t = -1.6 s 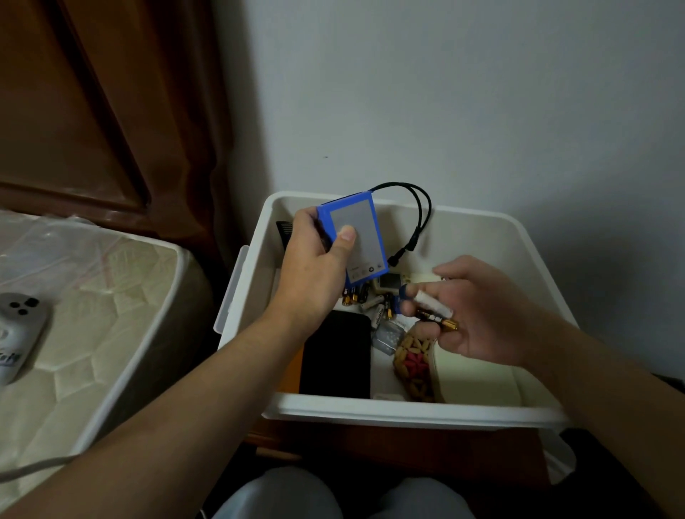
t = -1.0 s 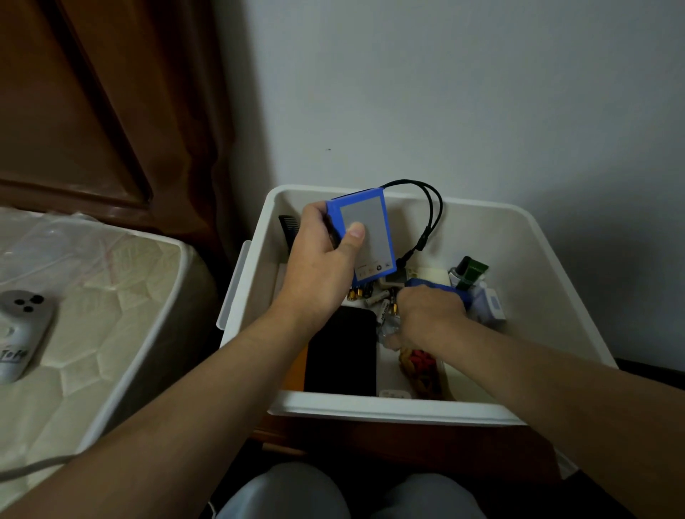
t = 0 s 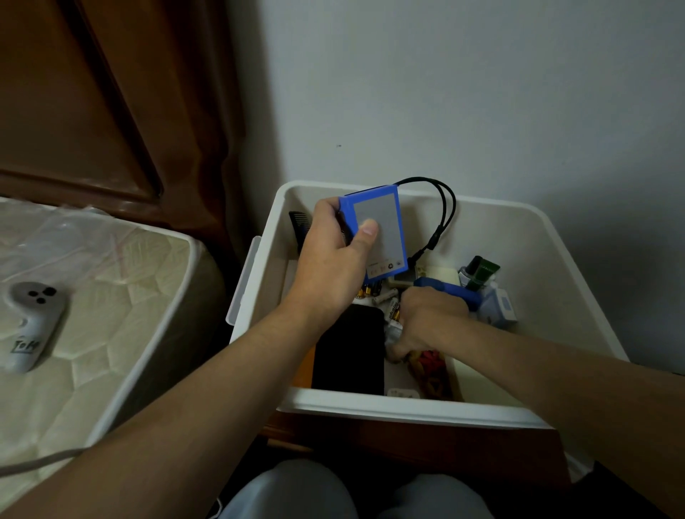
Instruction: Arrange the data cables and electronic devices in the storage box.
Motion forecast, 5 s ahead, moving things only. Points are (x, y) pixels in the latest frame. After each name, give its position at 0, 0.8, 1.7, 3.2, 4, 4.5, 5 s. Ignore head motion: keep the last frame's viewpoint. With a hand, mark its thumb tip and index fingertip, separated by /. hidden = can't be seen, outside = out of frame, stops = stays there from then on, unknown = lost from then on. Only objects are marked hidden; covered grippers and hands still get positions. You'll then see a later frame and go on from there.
blue hard drive with black cable: (375, 233) (376, 236) (376, 238) (374, 276) (378, 340) (365, 356) (382, 357)
small clear plastic case: (394, 333) (395, 361) (389, 362) hidden hidden (404, 375) (404, 375)
left hand: (368, 217)/(359, 203) (370, 221)/(361, 207) (370, 223)/(362, 208) (359, 243)/(359, 219) (370, 324)/(363, 318) (347, 351)/(346, 310) (378, 331)/(378, 327)
right hand: (389, 360)/(410, 329) (407, 376)/(399, 340) (397, 364)/(393, 324) (450, 309)/(491, 316) (480, 298)/(517, 325) (455, 331)/(487, 351) (485, 321)/(512, 331)

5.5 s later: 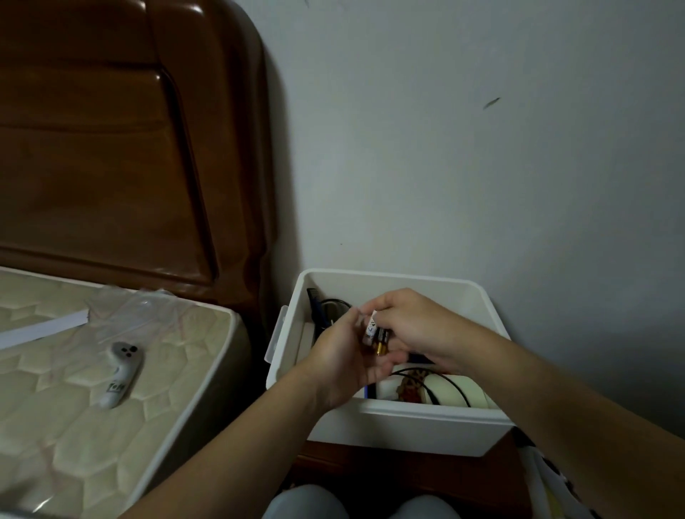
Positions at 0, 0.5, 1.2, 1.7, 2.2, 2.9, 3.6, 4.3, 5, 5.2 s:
white battery: (370, 331) (339, 322) (293, 300) (285, 301) stops
black and gold battery: (382, 341) (348, 331) (298, 307) (290, 307) stops
left hand: (361, 307)/(398, 325) (343, 329)/(355, 339) (301, 299)/(289, 307) (294, 303)/(283, 312) stops
right hand: (376, 317)/(359, 315) (358, 301)/(347, 307) (356, 340)/(364, 334) (355, 352)/(363, 332) (371, 337)/(368, 329) (377, 330)/(374, 326) (376, 327)/(369, 325) (368, 349)/(367, 335) (353, 347)/(365, 334) (353, 344)/(364, 333)

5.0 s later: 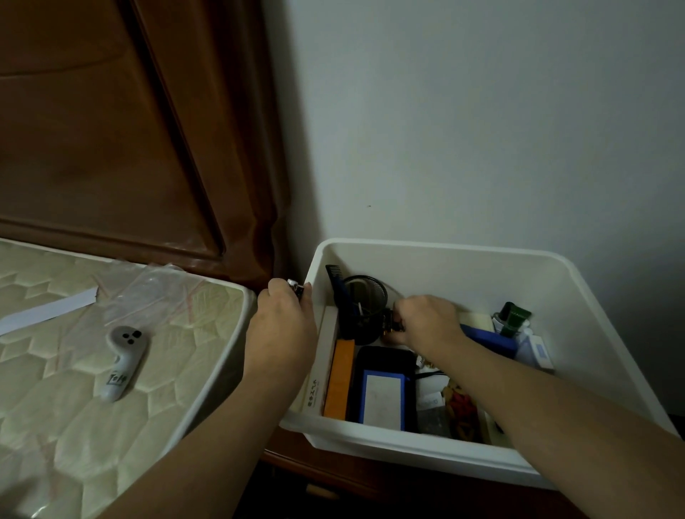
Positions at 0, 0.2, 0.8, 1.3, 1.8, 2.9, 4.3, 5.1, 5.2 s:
white battery: (292, 284) (291, 282) (290, 284) (290, 283) (289, 283) (290, 284) (332, 288) stops
black and gold battery: (299, 290) (298, 289) (297, 290) (297, 290) (297, 289) (298, 290) (343, 307) (389, 330) (390, 329)
left hand: (306, 283)/(295, 298) (304, 283)/(294, 298) (304, 282)/(293, 297) (303, 283)/(293, 297) (302, 283)/(292, 295) (303, 283)/(291, 295) (358, 313)/(337, 308) (332, 318)/(332, 304) (335, 318)/(333, 303)
right hand: (386, 334)/(401, 317) (385, 330)/(400, 315) (408, 338)/(418, 324) (402, 336)/(409, 315) (417, 336)/(424, 327) (422, 330)/(421, 323) (354, 305)/(355, 301) (393, 336)/(390, 328) (395, 339)/(394, 332)

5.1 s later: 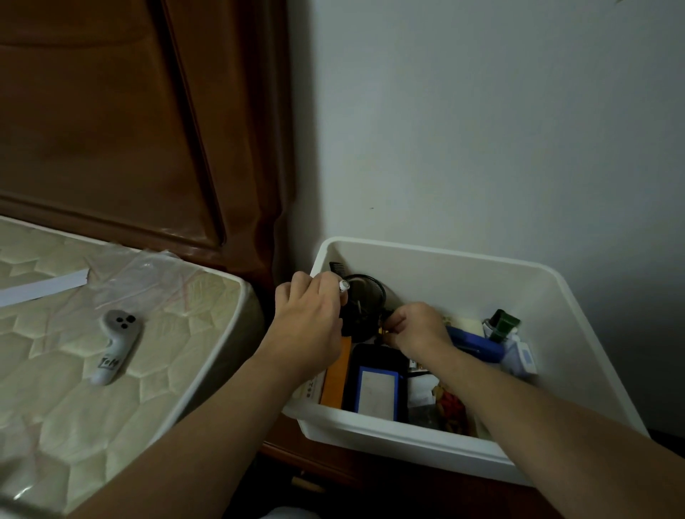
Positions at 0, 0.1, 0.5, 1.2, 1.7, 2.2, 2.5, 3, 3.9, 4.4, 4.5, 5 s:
white battery: (344, 286) (343, 286) (343, 287) (350, 316) (379, 314) (398, 332) (402, 331) (409, 329) stops
black and gold battery: (385, 331) (385, 330) (389, 330) hidden hidden hidden hidden (402, 328) stops
left hand: (336, 314)/(338, 301) (339, 315)/(338, 301) (345, 291)/(343, 313) (361, 322)/(363, 311) (359, 326)/(359, 274) (353, 322)/(360, 291) (353, 320)/(358, 293) stops
right hand: (388, 337)/(386, 329) (390, 340)/(389, 333) (395, 330)/(396, 329) (355, 315)/(355, 300) (385, 323)/(382, 314) (397, 337)/(401, 333) (397, 340)/(400, 334) (426, 352)/(433, 343) (420, 363)/(434, 345) (427, 345)/(426, 332) (426, 346)/(426, 333) (406, 367)/(428, 352)

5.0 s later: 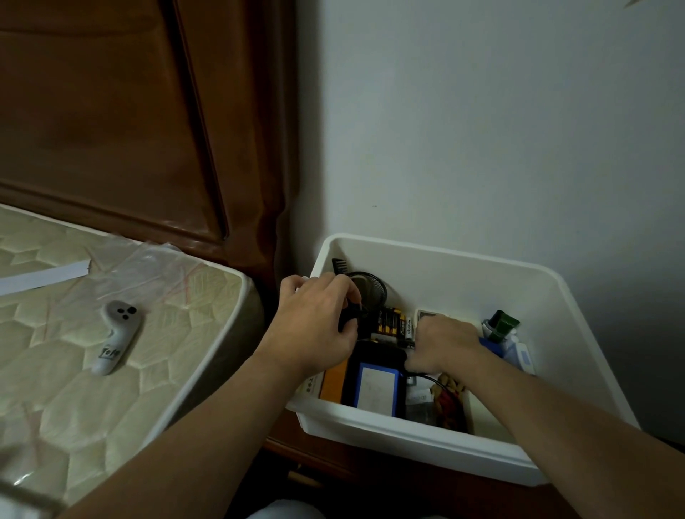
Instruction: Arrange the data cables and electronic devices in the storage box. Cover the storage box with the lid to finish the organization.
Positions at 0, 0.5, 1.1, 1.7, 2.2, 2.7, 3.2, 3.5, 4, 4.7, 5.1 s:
left hand: (357, 316)/(359, 294) (357, 315)/(359, 294) (347, 312)/(352, 286) (348, 311)/(351, 287) (344, 311)/(350, 286) (346, 310)/(353, 286) (433, 366)/(430, 330) (471, 369)/(453, 362) (471, 374)/(463, 378) (413, 299)/(408, 328) outside
right hand: (405, 365)/(427, 350) (413, 356)/(420, 341) (425, 341)/(420, 333) (410, 348)/(418, 328) (417, 349)/(420, 330) (417, 318)/(425, 314) (532, 320)/(576, 300) (535, 316)/(586, 291) (534, 311)/(582, 296) (546, 289)/(567, 281) (213, 257)/(250, 347)

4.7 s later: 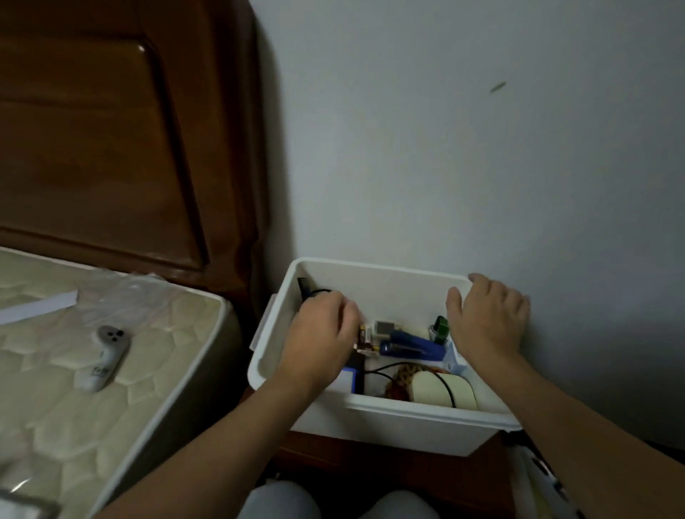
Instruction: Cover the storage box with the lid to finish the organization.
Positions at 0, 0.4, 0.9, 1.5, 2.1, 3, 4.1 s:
white storage box lid: hidden hidden hidden hidden hidden (435, 349) (385, 329)
left hand: (351, 301)/(349, 323) outside outside unknown
right hand: (457, 291)/(475, 285) (200, 268)/(224, 321) outside unknown

